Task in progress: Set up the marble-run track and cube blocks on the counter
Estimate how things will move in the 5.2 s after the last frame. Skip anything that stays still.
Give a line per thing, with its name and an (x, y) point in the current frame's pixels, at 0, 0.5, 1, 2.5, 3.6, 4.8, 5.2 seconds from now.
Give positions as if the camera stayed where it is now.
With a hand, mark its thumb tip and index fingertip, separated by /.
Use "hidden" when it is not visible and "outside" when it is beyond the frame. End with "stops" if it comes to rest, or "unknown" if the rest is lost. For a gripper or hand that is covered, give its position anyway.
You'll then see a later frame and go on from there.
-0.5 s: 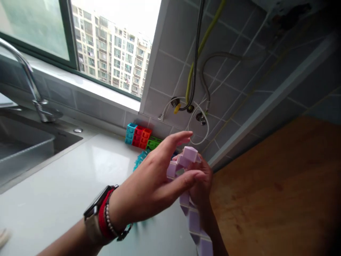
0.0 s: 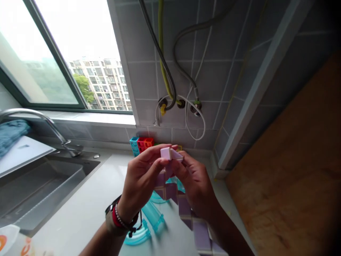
lilac snake twist puzzle: (184, 203) (188, 207) (176, 208) (170, 216) (180, 223) (179, 219) (182, 222)
left hand: (167, 157)/(171, 147) (165, 158)/(170, 149) (167, 166)/(168, 157) (163, 157)/(178, 155) (171, 158)/(159, 161) (168, 163)/(166, 162) (171, 166)/(166, 166)
right hand: (172, 160)/(165, 160) (174, 164)/(165, 162) (172, 164)/(162, 162) (170, 168)/(158, 184) (161, 169)/(164, 167) (159, 174)/(150, 179) (158, 172)/(158, 174)

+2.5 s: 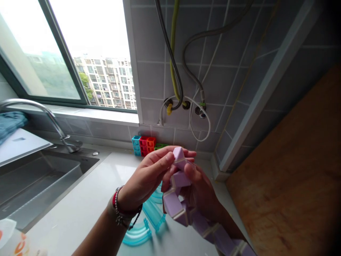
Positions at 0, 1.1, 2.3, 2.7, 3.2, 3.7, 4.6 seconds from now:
lilac snake twist puzzle: (184, 210) (191, 219) (192, 213) (192, 218) (189, 223) (175, 208) (153, 205)
left hand: (177, 152)/(189, 151) (182, 154)/(169, 157) (180, 159)/(176, 158) (181, 162)/(175, 162) (179, 163)/(168, 167) (177, 152)/(180, 165) (146, 134)/(161, 155)
right hand: (183, 163)/(169, 180) (169, 166)/(171, 164) (171, 168)/(160, 174) (167, 168)/(164, 171) (169, 170)/(170, 163) (162, 175)/(164, 179) (161, 180)/(157, 174)

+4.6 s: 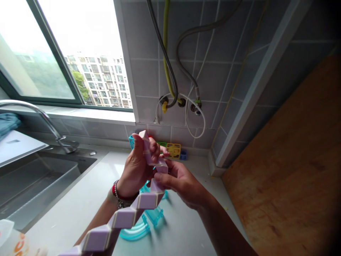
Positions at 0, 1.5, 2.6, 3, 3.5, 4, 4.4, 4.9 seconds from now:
lilac snake twist puzzle: (147, 201) (165, 154) (165, 162) (174, 163) (168, 150) (171, 151) (171, 152) (165, 147)
left hand: (139, 132)/(155, 153) (158, 144)/(162, 144) (163, 148)/(158, 140) (167, 163)/(166, 136) (172, 152)/(170, 146) (169, 150)/(168, 143) (176, 160)/(165, 147) (167, 151)/(157, 142)
right hand: (154, 176)/(152, 171) (168, 168)/(169, 159) (158, 173)/(172, 156) (182, 159)/(173, 157) (170, 161)/(185, 150) (185, 148)/(180, 151) (183, 149)/(183, 153) (174, 154)/(163, 156)

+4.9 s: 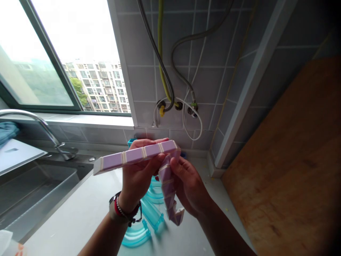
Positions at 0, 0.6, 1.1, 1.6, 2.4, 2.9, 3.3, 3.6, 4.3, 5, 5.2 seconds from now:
lilac snake twist puzzle: (163, 151) (159, 162) (160, 157) (157, 156) (149, 148) (159, 162) (161, 156) (159, 155) (150, 155) (151, 168) (150, 155)
left hand: (164, 155)/(154, 146) (163, 171)/(152, 157) (159, 159)/(163, 149) (153, 146)/(160, 145) (168, 161)/(163, 157) (159, 157)/(170, 160) (172, 164)/(175, 158) (173, 165)/(175, 159) (171, 160)/(171, 153) (156, 187)/(171, 165) (162, 175)/(169, 161)
right hand: (171, 157)/(161, 159) (175, 159)/(160, 177) (174, 156)/(151, 184) unknown

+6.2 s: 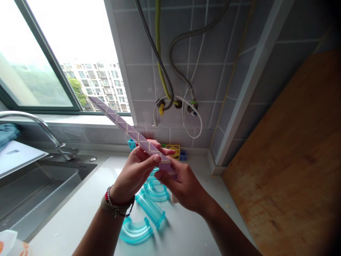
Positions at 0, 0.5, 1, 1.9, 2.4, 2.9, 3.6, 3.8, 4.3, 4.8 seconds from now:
lilac snake twist puzzle: (144, 142) (151, 131) (161, 133) (142, 130) (148, 134) (136, 138) (147, 139) (146, 141) (121, 111) (122, 133)
left hand: (161, 156)/(159, 146) (169, 155)/(167, 149) (170, 167)/(171, 152) (162, 147)/(165, 147) (168, 161)/(169, 147) (171, 169)/(172, 154) (152, 146)/(167, 149) (165, 164)/(175, 152) (176, 167)/(175, 160) (164, 148)/(162, 141)
right hand: (154, 174)/(154, 171) (156, 175)/(162, 169) (155, 183)/(162, 182) (160, 169)/(166, 174) (155, 180)/(161, 167) (160, 192)/(172, 190) (163, 187)/(172, 184) (164, 185)/(168, 187) (164, 170)/(172, 175) (173, 155)/(171, 164)

